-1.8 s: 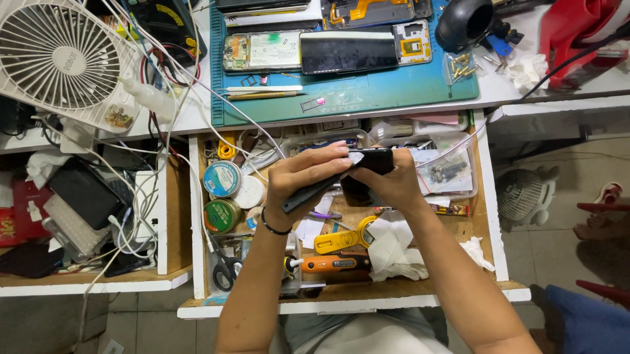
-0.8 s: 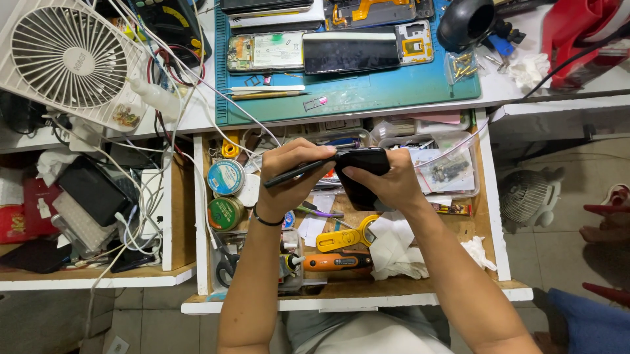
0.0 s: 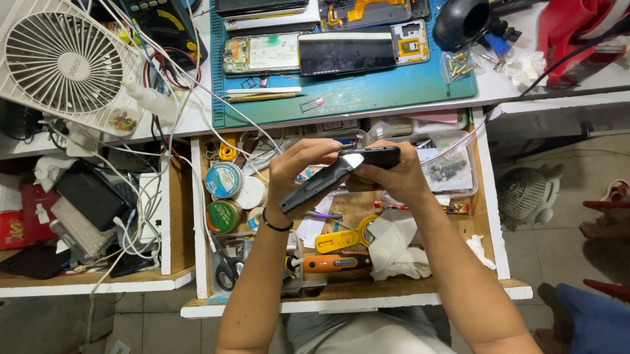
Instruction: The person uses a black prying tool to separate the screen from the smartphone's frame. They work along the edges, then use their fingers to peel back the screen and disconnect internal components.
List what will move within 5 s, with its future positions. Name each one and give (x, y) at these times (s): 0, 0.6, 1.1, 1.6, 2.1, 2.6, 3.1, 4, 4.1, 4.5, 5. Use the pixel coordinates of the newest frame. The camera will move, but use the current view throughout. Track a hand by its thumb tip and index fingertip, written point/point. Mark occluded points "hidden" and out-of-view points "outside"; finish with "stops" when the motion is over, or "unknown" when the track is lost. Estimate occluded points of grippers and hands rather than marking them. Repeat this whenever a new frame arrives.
black smartphone: (370, 161) (369, 168) (374, 164) (315, 122) (405, 112) (373, 131) (381, 129) (381, 126) (355, 123) (350, 147) (357, 151)
black prying tool: (320, 183) (348, 114) (345, 130) (253, 167) (385, 171) (375, 201) (374, 201) (343, 206) stops
left hand: (348, 175)/(341, 146) (360, 166)/(356, 141) (364, 166)/(356, 140) (308, 134)/(289, 125) (323, 140)/(330, 118) (336, 142)/(336, 120) (341, 152)/(336, 119) (334, 145)/(334, 134) (306, 141)/(307, 129) (338, 155)/(331, 135) (334, 154)/(341, 158)
right hand: (352, 167)/(361, 166) (358, 136)/(370, 126) (353, 148)/(377, 101) (372, 129)/(353, 118) (432, 103)/(412, 110) (370, 123)/(363, 127) (383, 123)/(376, 122) (393, 124)/(368, 125) (410, 117)/(379, 111) (333, 179)/(357, 101) (345, 179)/(362, 108)

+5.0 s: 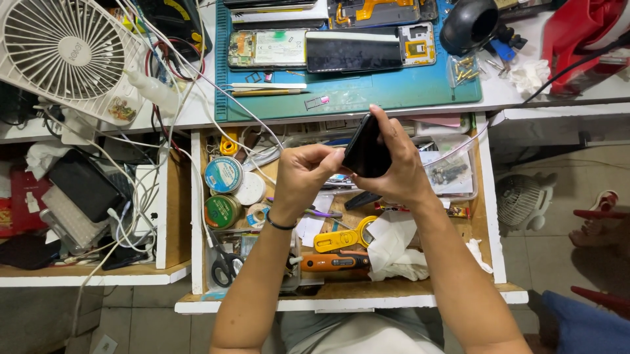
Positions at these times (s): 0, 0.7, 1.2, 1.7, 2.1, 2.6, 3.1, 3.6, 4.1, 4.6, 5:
black smartphone: (368, 148) (368, 155) (361, 154) (359, 156) (360, 154) (360, 161) (362, 153) (371, 154) (369, 152) (362, 177) (371, 169)
left hand: (347, 151)/(353, 155) (336, 164)/(342, 154) (333, 159)/(337, 147) (336, 161)/(340, 151) (336, 156)/(339, 145) (334, 150)/(335, 134) (336, 152)/(338, 130) (339, 160)/(342, 146) (341, 153)/(340, 130) (329, 144)/(333, 129) (349, 154)/(348, 132)
right hand: (353, 177)/(375, 107) (361, 171)/(358, 120) (353, 180)/(366, 112) (351, 181)/(360, 113) (346, 181)/(364, 110) (335, 174)/(366, 117) (335, 172)/(374, 108) (344, 170)/(387, 114) (338, 169)/(385, 112) (352, 150)/(361, 119) (370, 134)/(380, 115)

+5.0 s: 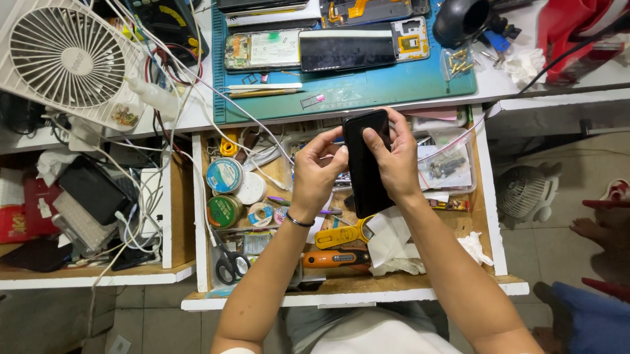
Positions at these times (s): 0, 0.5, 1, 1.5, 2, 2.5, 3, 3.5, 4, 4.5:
black smartphone: (369, 163) (397, 143) (412, 137) (406, 138) (403, 141) (400, 144) (369, 164) (381, 171) (385, 184) (384, 181)
left hand: (346, 149)/(345, 128) (372, 174)/(362, 131) (377, 187)/(374, 140) (353, 161)/(363, 151) (371, 167)/(379, 155) (354, 153)/(362, 146) (338, 145)/(341, 127) (356, 168)/(362, 146) (353, 168)/(361, 151) (347, 160)/(358, 146)
right hand: (366, 129)/(377, 109) (405, 107)/(420, 91) (430, 100)/(448, 88) (438, 100)/(430, 104) (428, 105)/(416, 109) (423, 106)/(413, 111) (365, 135)/(366, 110) (380, 138)/(372, 147) (367, 151)/(377, 163) (375, 137)/(370, 146)

